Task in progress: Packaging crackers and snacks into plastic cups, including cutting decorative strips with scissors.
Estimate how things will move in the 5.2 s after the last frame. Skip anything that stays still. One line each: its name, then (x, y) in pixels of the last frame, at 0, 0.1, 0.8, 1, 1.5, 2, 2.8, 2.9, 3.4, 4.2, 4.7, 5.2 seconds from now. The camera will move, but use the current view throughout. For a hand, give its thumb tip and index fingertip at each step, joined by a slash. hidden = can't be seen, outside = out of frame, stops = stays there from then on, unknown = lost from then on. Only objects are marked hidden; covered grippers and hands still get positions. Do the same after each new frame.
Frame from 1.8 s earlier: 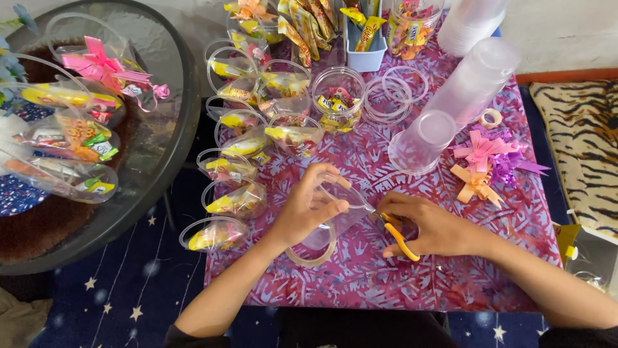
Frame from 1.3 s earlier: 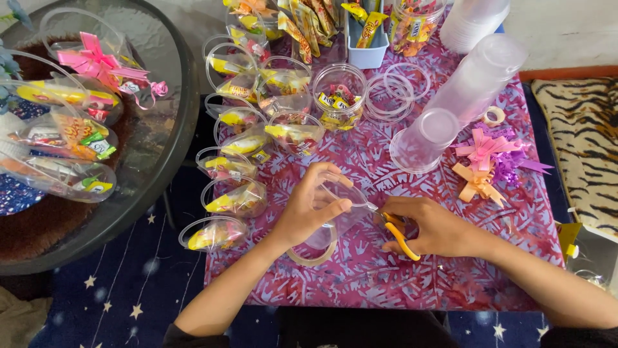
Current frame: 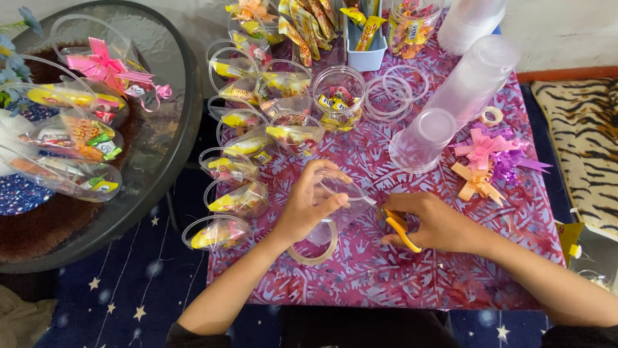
left hand: (347, 198)/(336, 170) (348, 199)/(336, 170) (343, 197)/(340, 169) (343, 198)/(339, 168) (343, 216)/(329, 164) (315, 183)/(339, 162) (323, 171)/(344, 177) (324, 172)/(343, 176) (338, 183)/(347, 178) (337, 185)/(347, 178) (338, 184)/(347, 177) (346, 193)/(349, 179)
right hand: (386, 240)/(378, 218) (386, 237)/(378, 217) (391, 233)/(388, 224) (390, 235)/(388, 223) (379, 236)/(380, 205) (382, 245)/(380, 216) (378, 250)/(375, 220) (377, 250)/(374, 219) (379, 246)/(380, 225) (378, 246)/(382, 227) (379, 243)/(384, 229) (374, 248)/(380, 231)

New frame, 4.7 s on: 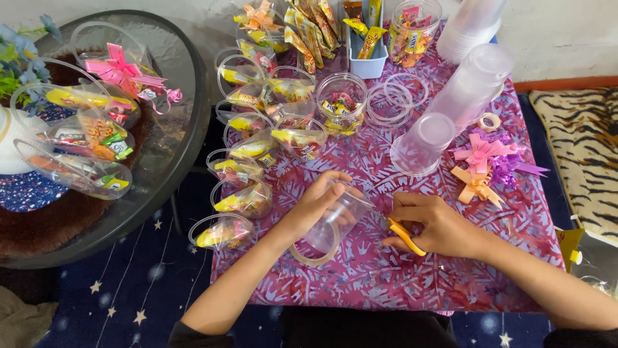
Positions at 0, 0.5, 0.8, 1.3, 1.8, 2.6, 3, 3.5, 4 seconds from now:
orange-handled scissors: (396, 228) (394, 230) (397, 230) (395, 236) (396, 241) (397, 237) (397, 227) stops
clear plastic cup: (337, 216) (337, 218) (338, 213) (341, 217) (342, 215) (342, 206) (343, 197) stops
left hand: (342, 185)/(351, 179) (349, 193)/(352, 181) (351, 195)/(348, 177) (358, 205)/(351, 182) (362, 212)/(351, 181) (352, 205)/(348, 160) (349, 208)/(346, 156) (349, 208)/(345, 157) (353, 212)/(346, 157)
right hand: (382, 242)/(387, 229) (377, 247)/(383, 231) (383, 243)/(388, 231) (382, 249)/(386, 233) (391, 270)/(384, 242) (390, 260)/(384, 232) (388, 255)/(383, 231) (385, 241)/(386, 227) (386, 242)/(389, 227)

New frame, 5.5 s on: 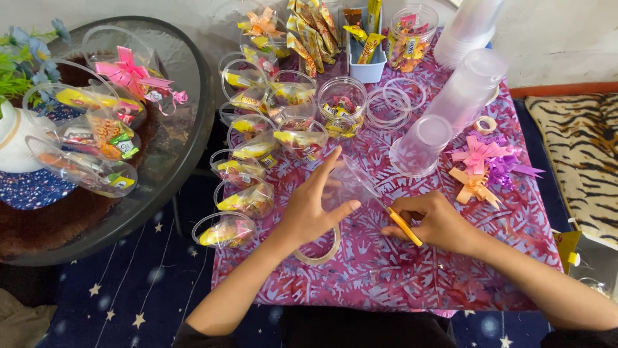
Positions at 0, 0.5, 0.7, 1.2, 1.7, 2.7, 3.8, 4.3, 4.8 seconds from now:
left hand: (357, 207)/(338, 149) (369, 212)/(350, 153) (367, 211)/(346, 153) (370, 214)/(356, 164) (371, 213)/(352, 159) (360, 209)/(348, 157) (364, 213)/(352, 160) (352, 200)/(348, 154) (359, 208)/(351, 156)

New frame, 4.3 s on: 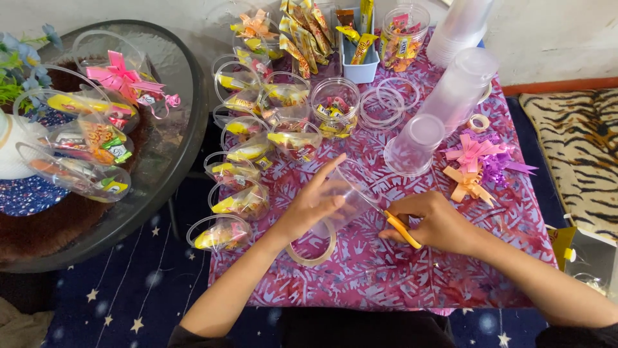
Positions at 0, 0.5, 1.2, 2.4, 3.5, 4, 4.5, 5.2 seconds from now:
orange-handled scissors: (394, 221) (393, 223) (391, 223) (392, 220) (393, 212) (395, 201) (390, 201) (394, 198)
clear plastic cup: (345, 196) (346, 196) (346, 194) (351, 204) (344, 195) (329, 174) (330, 171) (318, 173)
left hand: (346, 201)/(342, 155) (353, 209)/(344, 157) (353, 207)/(339, 155) (361, 215)/(359, 171) (354, 207)/(348, 163) (338, 188)/(317, 165) (339, 189)/(331, 181) (344, 191)/(331, 171)
right hand: (382, 233)/(386, 224) (379, 236)/(385, 221) (380, 236)/(385, 222) (381, 231)/(386, 222) (381, 226)/(382, 205) (383, 210)/(386, 188) (380, 209)/(382, 192) (382, 207)/(382, 181)

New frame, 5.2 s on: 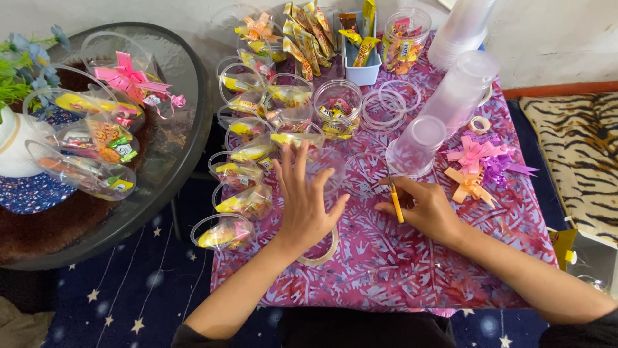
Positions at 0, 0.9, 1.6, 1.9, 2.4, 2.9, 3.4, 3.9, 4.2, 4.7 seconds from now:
orange-handled scissors: (395, 198) (380, 233) (370, 236) (382, 213) (381, 205) (400, 217) (409, 251) (403, 228) (392, 203) (387, 201)
clear plastic cup rim ring: (367, 175) (367, 175) (367, 175) (367, 175) (367, 175) (370, 185) (360, 224) (356, 219) (354, 222) (348, 211)
left hand: (346, 191)/(333, 171) (387, 256)/(387, 213) (385, 257)/(383, 210) (386, 255)/(368, 188) (370, 227)/(370, 184) (374, 244)/(370, 205) (356, 255)/(351, 179) (364, 253)/(351, 179) (367, 260)/(347, 183) (368, 249)/(335, 181)
right hand: (383, 207)/(383, 182) (373, 231)/(379, 214) (374, 250)/(367, 223) (385, 232)/(364, 206) (384, 206)/(378, 199) (380, 225)/(379, 220) (387, 255)/(387, 250) (412, 236)/(381, 206) (399, 205)/(392, 179) (386, 211)/(385, 185)

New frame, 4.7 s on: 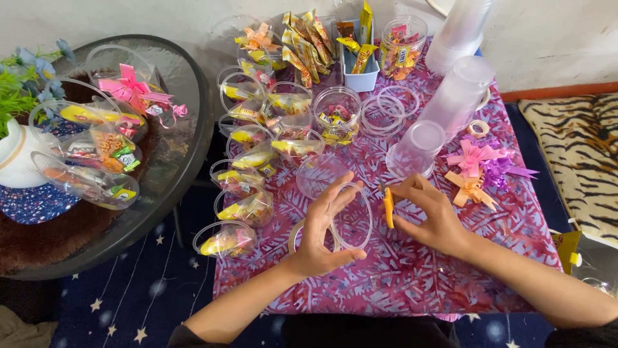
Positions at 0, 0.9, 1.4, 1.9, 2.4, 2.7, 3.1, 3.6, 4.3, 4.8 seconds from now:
clear plastic cup rim ring: (351, 217) (358, 219) (358, 221) (358, 223) (353, 216) (357, 220) (352, 217) (356, 217) (356, 215) (350, 204)
left hand: (370, 254)/(336, 187) (375, 251)/(352, 202) (368, 254)/(352, 205) (373, 255)/(358, 207) (370, 254)/(346, 189) (368, 257)/(352, 190) (364, 254)/(347, 183) (362, 255)/(350, 180) (351, 242)/(347, 181) (344, 236)/(335, 173)

